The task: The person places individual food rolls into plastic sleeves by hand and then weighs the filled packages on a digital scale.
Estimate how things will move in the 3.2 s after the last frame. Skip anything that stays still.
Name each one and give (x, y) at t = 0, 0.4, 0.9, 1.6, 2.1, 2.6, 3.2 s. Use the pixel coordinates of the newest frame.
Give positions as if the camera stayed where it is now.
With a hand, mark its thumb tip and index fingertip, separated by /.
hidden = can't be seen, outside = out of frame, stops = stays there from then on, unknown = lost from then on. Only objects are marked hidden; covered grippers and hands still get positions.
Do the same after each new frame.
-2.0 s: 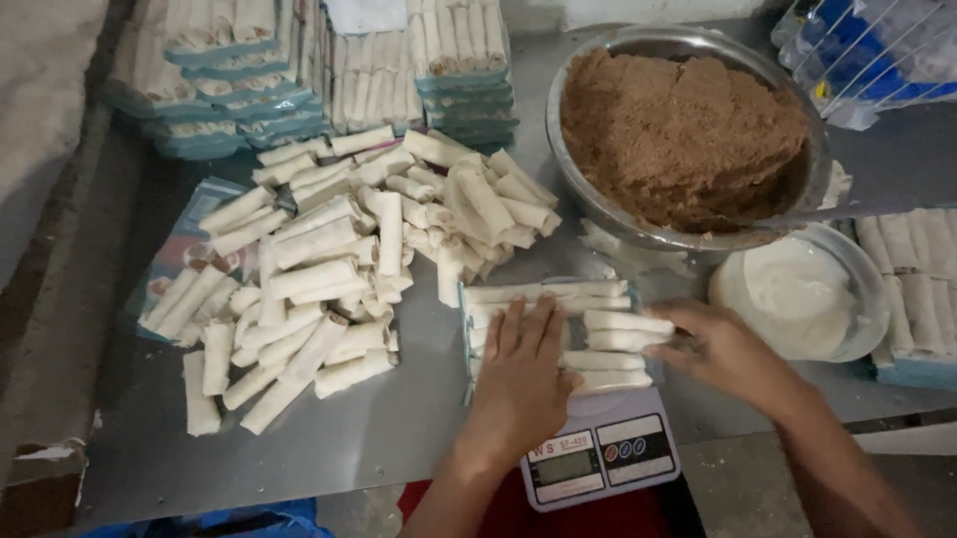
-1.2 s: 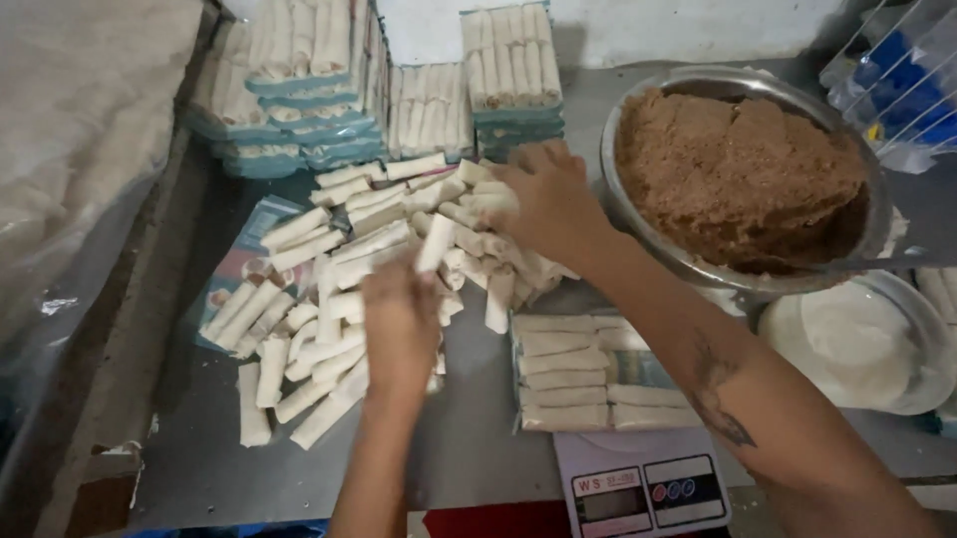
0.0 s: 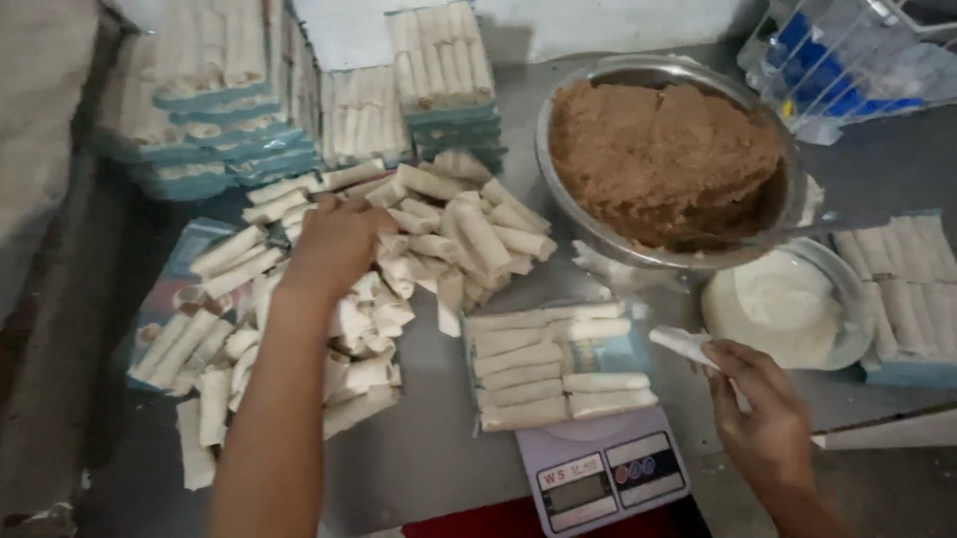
white food roll: (685, 347) (627, 347) (600, 335) stops
white food roll: hidden (442, 231) (578, 310) (666, 352) (602, 352) stops
left hand: (352, 242)/(396, 233) (439, 232)/(444, 238) (583, 345)/(587, 301) (511, 386)/(488, 338) (516, 380)/(488, 329) (507, 397)/(472, 335) (415, 422)/(374, 373)
right hand: (712, 371)/(707, 346) (646, 357)/(652, 334) (659, 340)/(644, 314) (684, 368)/(685, 346) (647, 357)/(638, 341) (693, 342)/(683, 325) (691, 353)/(680, 348)

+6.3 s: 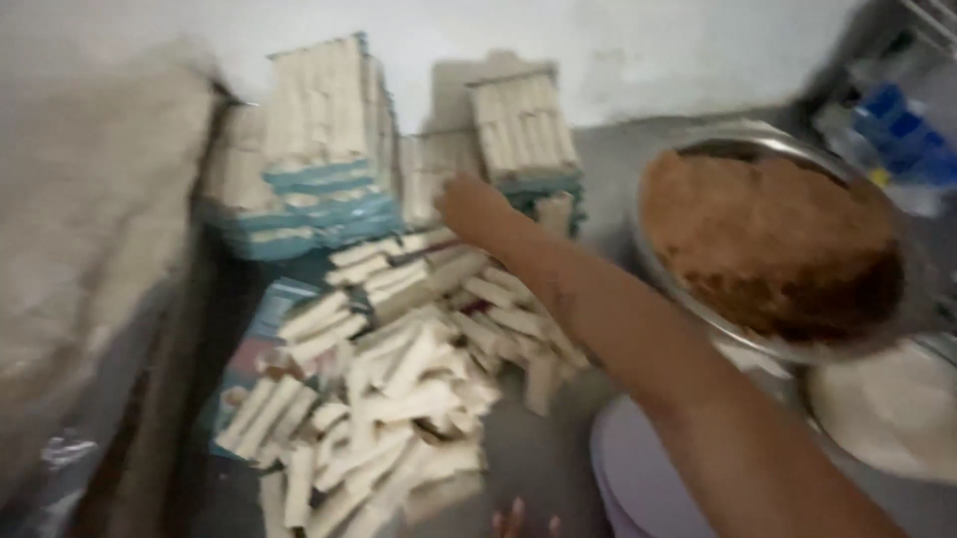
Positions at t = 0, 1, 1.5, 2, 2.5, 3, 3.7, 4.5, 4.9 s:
clear and teal sleeve of rolls: (440, 172) (584, 251) (681, 462) (669, 455) (676, 452) (668, 454) (677, 462) stops
pair of white rolls: hidden hidden (722, 460) (719, 455) (719, 455) (715, 455) (724, 462) (841, 438) (549, 283)
right hand: (453, 214)/(456, 218) (667, 157)/(647, 156) (822, 447)/(783, 435) (833, 479)/(827, 461) (774, 485)/(760, 439) (765, 487)/(742, 447) (742, 445)/(738, 437) (877, 459)/(837, 409) (551, 312)/(564, 282)

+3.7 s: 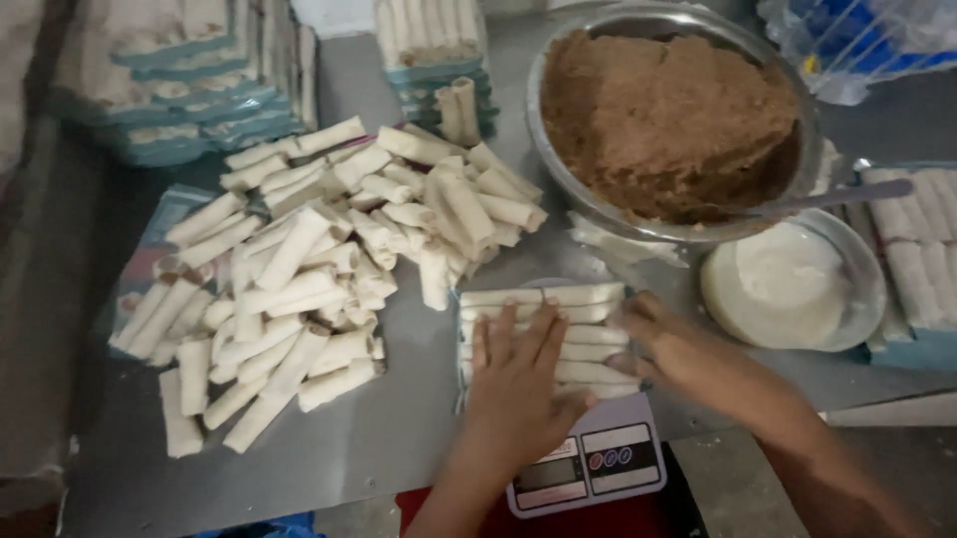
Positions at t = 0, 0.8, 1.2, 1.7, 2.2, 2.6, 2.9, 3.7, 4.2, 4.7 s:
pair of white rolls: (595, 344) (680, 309) (421, 172) (423, 187) stops
white food roll: hidden hidden hidden (304, 283) (671, 313) (644, 344) (590, 335) (585, 329) stops
white food roll: hidden hidden hidden (43, 356) (416, 354) (539, 324) (535, 321) (689, 347) (662, 338) (609, 347)
left hand: (598, 391)/(562, 316) (588, 393)/(553, 315) (363, 284)/(338, 250) (101, 343)/(87, 328) (428, 371)/(429, 357) (536, 336)/(531, 327) (538, 331)/(529, 321) (479, 367)/(470, 314) (482, 381)/(472, 318) (481, 385)/(472, 317)
right hand: (606, 325)/(607, 320) (704, 324)/(681, 283) (425, 202)/(436, 170) (315, 291)/(297, 287) (694, 335)/(693, 307) (667, 355)/(667, 331) (617, 347)/(625, 331) (713, 365)/(713, 346) (687, 348)/(678, 327) (646, 353)/(642, 333)

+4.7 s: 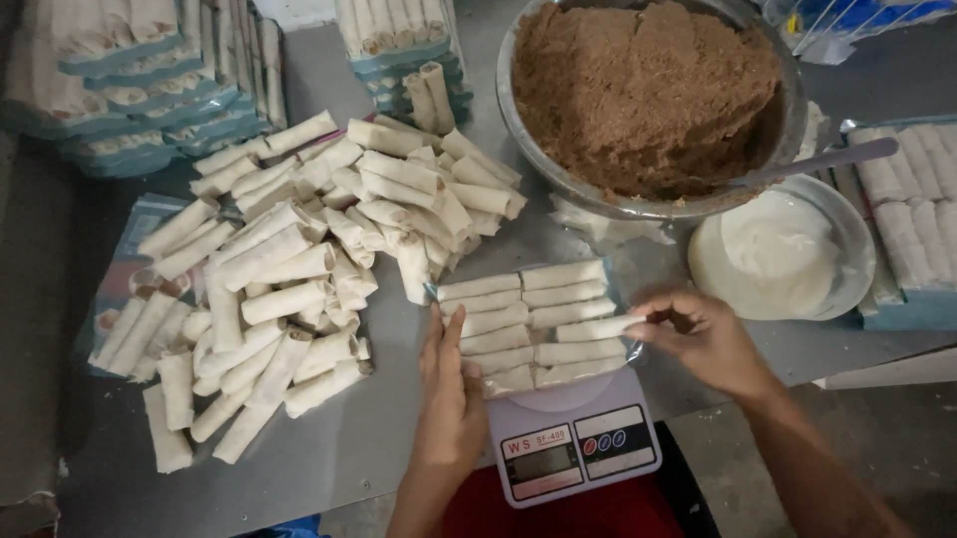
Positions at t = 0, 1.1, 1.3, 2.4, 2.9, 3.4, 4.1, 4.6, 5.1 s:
white food roll: (598, 329) (578, 330) stops
white food roll: (580, 351) (580, 351) (580, 351) (588, 346) (714, 332) (211, 225) hidden hidden hidden
white food roll: (562, 275) (562, 275) (562, 275) (562, 275) (562, 275) (562, 275) (564, 272) (636, 260) (314, 136)
left hand: (472, 376)/(458, 309) (332, 430)/(278, 394) (371, 419)/(332, 373) (506, 400)/(561, 362) (575, 405)/(572, 338) (220, 283)/(214, 242) (559, 350)/(551, 300) (556, 354)/(544, 301) (309, 309)/(295, 282)
right hand: (638, 332)/(633, 313) (689, 322)/(676, 315) (664, 327)/(656, 310) (623, 348)/(618, 341) (743, 349)/(749, 333) (626, 294)/(616, 271) (596, 278)/(600, 257) (676, 270)/(686, 260) (324, 162)/(333, 164)

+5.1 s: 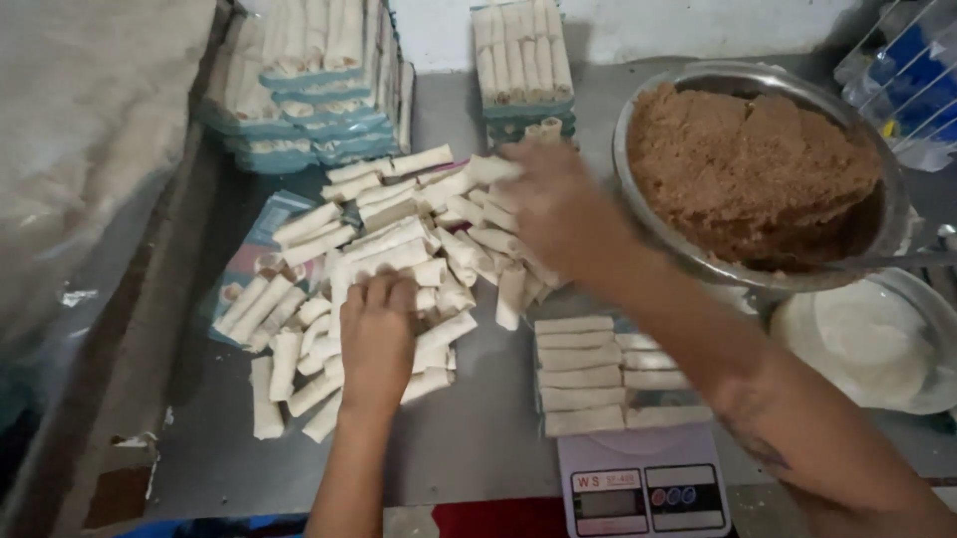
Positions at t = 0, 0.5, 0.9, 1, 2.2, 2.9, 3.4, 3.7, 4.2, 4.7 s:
clear and teal sleeve of rolls: (622, 374) (622, 374) (622, 374) (622, 374) (625, 371) (640, 361) (640, 361) (637, 365) (624, 366) (628, 369)
white food roll: hidden (467, 181) (723, 315) (769, 372) (647, 320) stops
white food roll: hidden hidden hidden hidden hidden (423, 277) (626, 378) (786, 385) (709, 398) (671, 398)
left hand: (417, 313)/(411, 287) (362, 280)/(347, 256) (454, 305)/(469, 289) (451, 297)/(456, 276) (588, 351)/(552, 309) (445, 288)/(416, 290) (607, 394)/(599, 379) (591, 389)/(606, 358) (584, 393)/(577, 339) (586, 391)/(576, 334)
right hand: (495, 192)/(501, 194) (474, 217)/(465, 207) (742, 336)/(743, 312) (790, 397)/(793, 374) (694, 327)/(698, 310) (779, 384)/(770, 365) (673, 403)/(667, 367) (826, 412)/(833, 396) (750, 411)/(746, 388) (754, 415)/(726, 389)

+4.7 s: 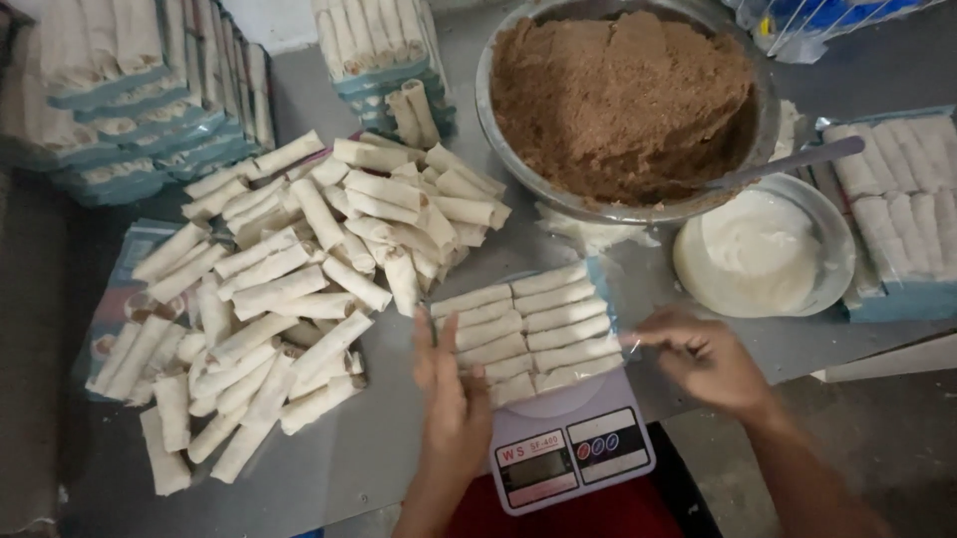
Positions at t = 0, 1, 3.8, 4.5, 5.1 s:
clear and teal sleeve of rolls: (525, 335) (890, 198) stops
clear and teal sleeve of rolls: (99, 36) (99, 36) (362, 197) (510, 337) (511, 339)
left hand: (477, 371)/(451, 316) (348, 424)/(318, 402) (450, 392)/(461, 373) (406, 406)/(374, 364) (477, 385)/(469, 339)
right hand: (659, 350)/(628, 332) (642, 298)/(628, 302) (348, 10)/(394, 53) (644, 310)/(638, 291) (615, 331)/(595, 298)

